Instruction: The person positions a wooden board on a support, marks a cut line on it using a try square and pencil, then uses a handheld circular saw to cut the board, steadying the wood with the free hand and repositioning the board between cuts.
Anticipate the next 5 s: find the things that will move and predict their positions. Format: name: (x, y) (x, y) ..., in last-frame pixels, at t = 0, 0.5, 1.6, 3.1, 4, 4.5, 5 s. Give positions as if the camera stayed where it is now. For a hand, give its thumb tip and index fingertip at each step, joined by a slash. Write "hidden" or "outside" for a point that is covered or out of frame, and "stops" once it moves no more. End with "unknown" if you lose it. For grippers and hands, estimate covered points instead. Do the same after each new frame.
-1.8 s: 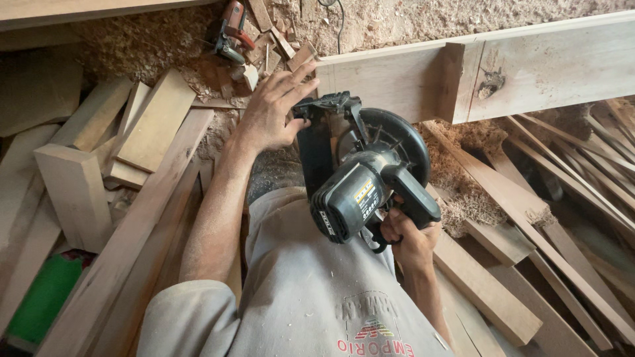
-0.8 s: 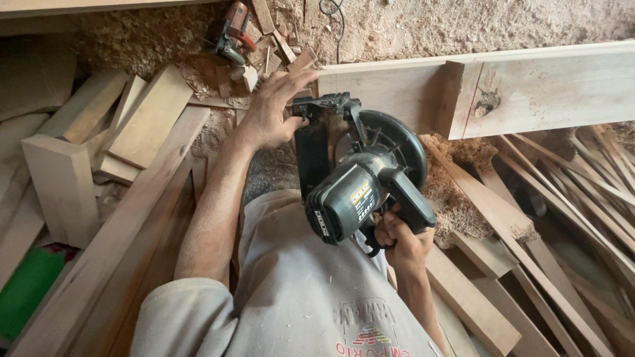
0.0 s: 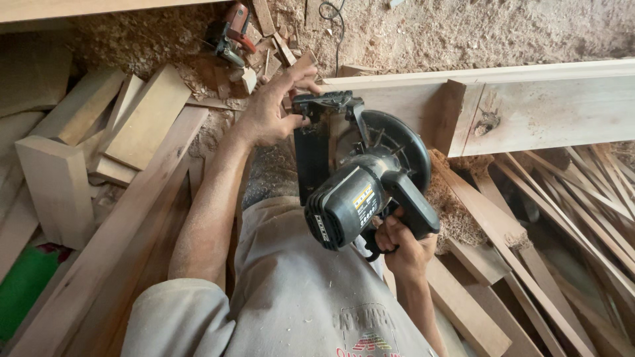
black circular saw: (358, 175) (359, 165) (361, 148) (363, 125) (377, 80) (324, 234) (174, 262)
left hand: (308, 123)/(313, 63) (311, 113)/(314, 59) (309, 91)/(307, 67) (310, 102)/(299, 78) (266, 108)/(268, 96) (325, 275)/(391, 227) (178, 297)/(213, 232)
right hand: (392, 222)/(399, 215) (394, 213)/(399, 203) (398, 194)/(403, 188) (403, 169)/(411, 162) (397, 146)/(402, 131) (319, 308)/(318, 291) (241, 313)/(215, 312)

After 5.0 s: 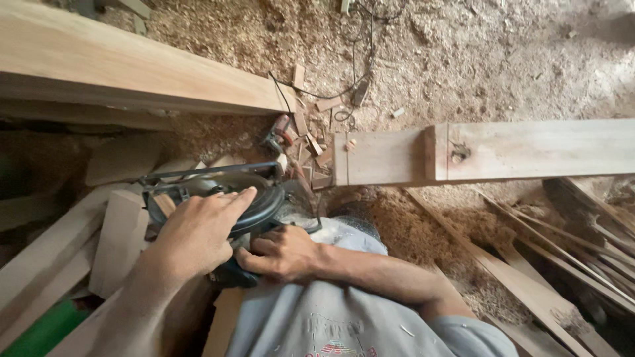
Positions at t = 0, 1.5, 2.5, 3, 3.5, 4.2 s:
black circular saw: (223, 203) outside outside outside (581, 26) outside
left hand: (220, 231)/(252, 187) (339, 17)/(378, 11) outside outside outside/(589, 4) (568, 90)/(564, 97)
right hand: (259, 270)/(242, 253) (328, 60)/(329, 46) outside outside outside outside

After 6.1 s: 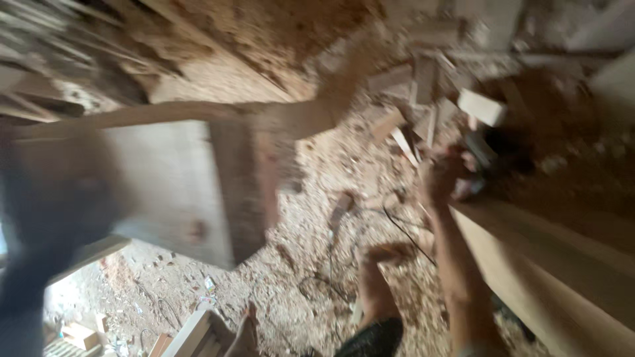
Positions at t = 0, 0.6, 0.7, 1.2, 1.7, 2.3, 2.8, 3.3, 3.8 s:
red circular saw: (478, 161) (374, 170) (364, 187) outside outside outside outside outside outside
long pale board with a knot: (50, 188) (54, 171) (47, 170) (38, 170) (92, 165) (84, 156) (48, 159) (73, 154) (45, 164)
left hand: (95, 184)/(18, 124) (116, 171)/(29, 114) (86, 169)/(23, 111) (80, 229)/outside (116, 223)/(89, 140) (156, 226)/(82, 157) (80, 236)/(18, 153) (74, 227)/(15, 154) (223, 241)/(205, 132)
right hand: (422, 146)/(436, 139) (348, 170)/(363, 157) (321, 196)/(335, 181) (348, 356)/(369, 344) outside outside outside outside outside

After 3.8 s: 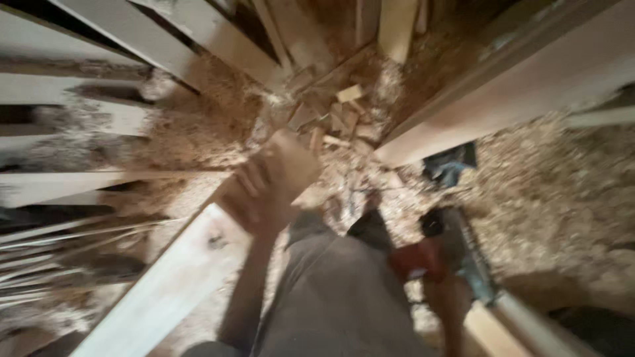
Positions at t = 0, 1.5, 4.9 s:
red circular saw: (444, 258) (405, 222) (347, 194)
long pale board with a knot: (164, 286) (172, 293) (185, 280)
left hand: (302, 205)/(268, 153) (249, 194)/(239, 176) unknown
right hand: (427, 274)/(439, 276) (416, 263)/(425, 237) (366, 216)/(364, 213)

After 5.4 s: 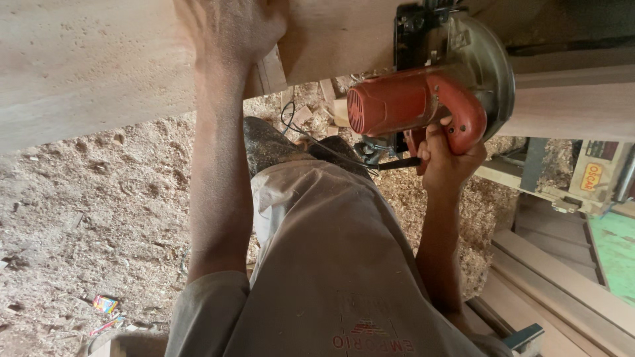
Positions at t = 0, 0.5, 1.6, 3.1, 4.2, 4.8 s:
red circular saw: (435, 91) (439, 81) (443, 61) (443, 21) outside outside
right hand: (434, 128)/(444, 120) (439, 116)/(449, 111) (441, 102)/(452, 96) (440, 63)/(452, 53) (436, 43)/(451, 33) outside

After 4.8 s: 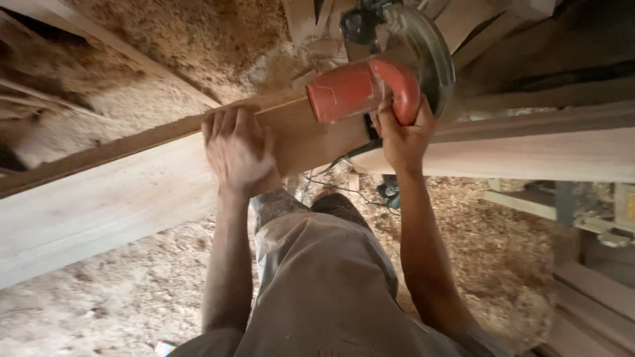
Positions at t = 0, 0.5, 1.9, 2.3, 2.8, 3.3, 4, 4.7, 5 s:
red circular saw: (387, 75) (451, 150) (471, 183) (466, 174) (464, 173) (462, 172) (459, 172) (456, 165) (457, 160)
long pale board with a knot: (129, 198) (117, 205) (265, 160) (254, 161) (261, 154) stops
left hand: (263, 125)/(253, 115) (158, 237)/(153, 160) (413, 127)/(379, 67) (412, 131)/(381, 64) (412, 130)/(382, 65) (408, 128)/(383, 66) (409, 130)/(379, 67) (356, 100)/(325, 78) (357, 99)/(325, 77)
right hand: (383, 104)/(394, 91) (446, 188)/(462, 180) (472, 214)/(482, 196) (468, 205)/(478, 198) (469, 205)/(476, 197) (468, 205)/(476, 197) (464, 205)/(471, 197) (463, 197)/(470, 189) (462, 192)/(469, 187)

